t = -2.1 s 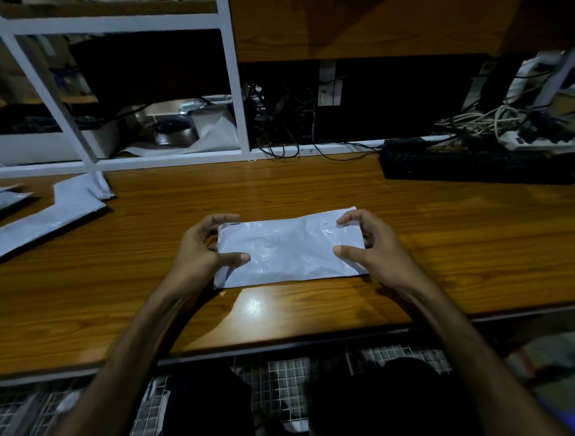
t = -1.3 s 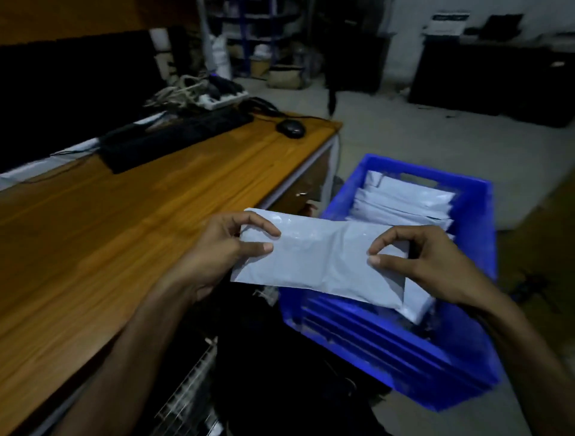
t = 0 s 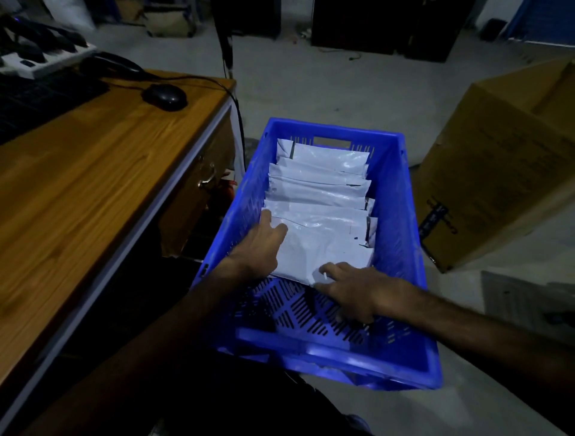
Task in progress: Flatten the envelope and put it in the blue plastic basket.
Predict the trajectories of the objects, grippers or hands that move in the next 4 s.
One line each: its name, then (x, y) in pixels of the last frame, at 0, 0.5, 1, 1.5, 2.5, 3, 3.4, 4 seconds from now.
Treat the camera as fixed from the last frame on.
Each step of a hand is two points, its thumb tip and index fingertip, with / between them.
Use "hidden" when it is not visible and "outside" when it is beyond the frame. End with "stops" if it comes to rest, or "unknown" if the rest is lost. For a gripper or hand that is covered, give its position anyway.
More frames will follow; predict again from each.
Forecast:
long white plastic envelope: (318, 254) (312, 250) (311, 248) (304, 262) hidden hidden hidden hidden
left hand: (267, 251)/(276, 242) (282, 297)/(291, 257) (287, 300)/(284, 277) (275, 259)/(275, 236) unknown
right hand: (346, 313)/(317, 279) (346, 311)/(327, 271) (327, 308)/(322, 272) (317, 235)/(317, 228) unknown

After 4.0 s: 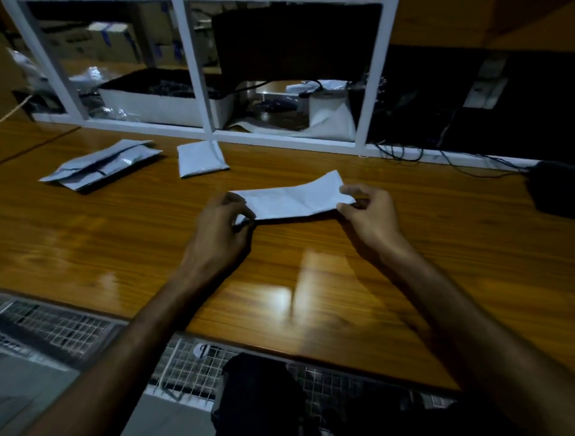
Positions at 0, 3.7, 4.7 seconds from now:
long white plastic envelope: (292, 200) (396, 230) (393, 233)
left hand: (251, 223)/(254, 217) (382, 220)/(351, 197) (350, 213)/(321, 194)
right hand: (339, 203)/(342, 186) (388, 215)/(403, 200) (402, 217)/(429, 202)

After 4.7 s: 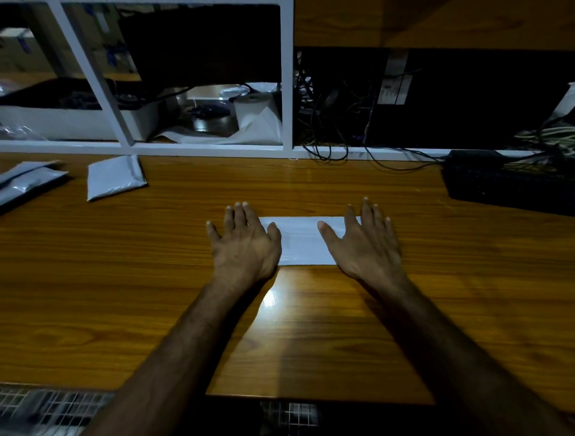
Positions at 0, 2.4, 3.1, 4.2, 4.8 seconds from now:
left hand: (272, 222)/(244, 204) (301, 225)/(279, 203) (274, 223)/(256, 204) (246, 218)/(234, 204) (261, 211)/(257, 208)
right hand: (322, 221)/(352, 201) (317, 221)/(328, 202) (340, 222)/(352, 202) (374, 224)/(384, 210) (369, 211)/(369, 210)

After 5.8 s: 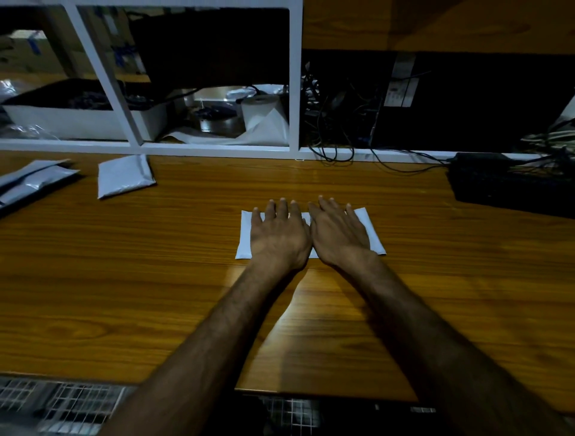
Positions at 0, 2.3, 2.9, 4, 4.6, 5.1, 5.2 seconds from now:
long white plastic envelope: (310, 234) (312, 237) (314, 236) outside outside outside outside
left hand: (302, 219)/(288, 200) (240, 217)/(228, 205) (278, 239)/(263, 204) outside outside outside outside
right hand: (313, 219)/(316, 204) (386, 211)/(387, 209) (351, 243)/(379, 213) unknown

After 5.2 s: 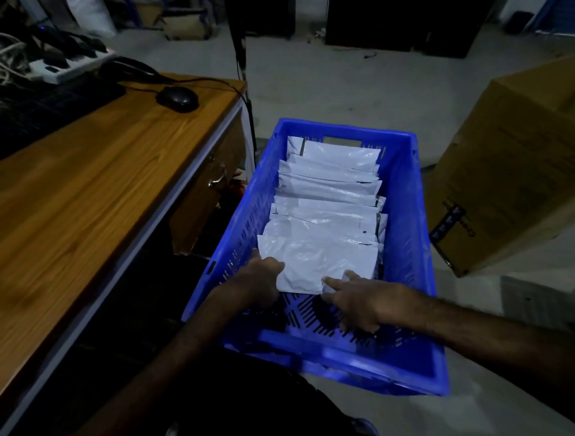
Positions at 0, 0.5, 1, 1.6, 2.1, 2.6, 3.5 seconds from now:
long white plastic envelope: (317, 263) (316, 259) (316, 258) (274, 290) hidden hidden hidden
left hand: (268, 290)/(274, 266) (283, 303)/(284, 279) (291, 300)/(291, 264) (191, 275)/(200, 248) unknown
right hand: (353, 319)/(325, 287) (349, 328)/(326, 290) (333, 329)/(319, 298) (264, 249)/(251, 241) unknown

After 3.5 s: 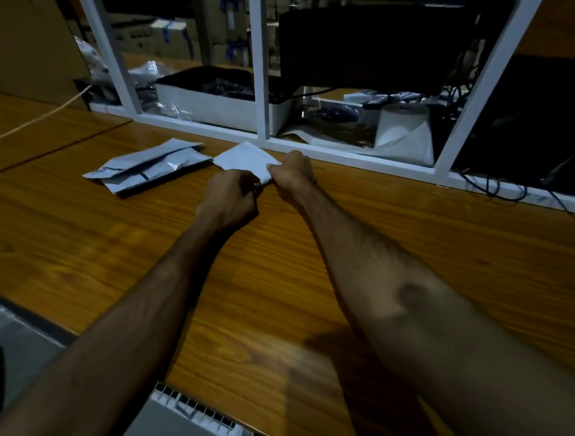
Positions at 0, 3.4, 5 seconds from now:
small white plastic envelope: (248, 161) (495, 291) (489, 285)
left hand: (257, 191)/(257, 187) (481, 265)/(457, 230) (428, 254)/(419, 218)
right hand: (267, 164)/(278, 166) (511, 270)/(513, 244) (558, 274)/(547, 255)

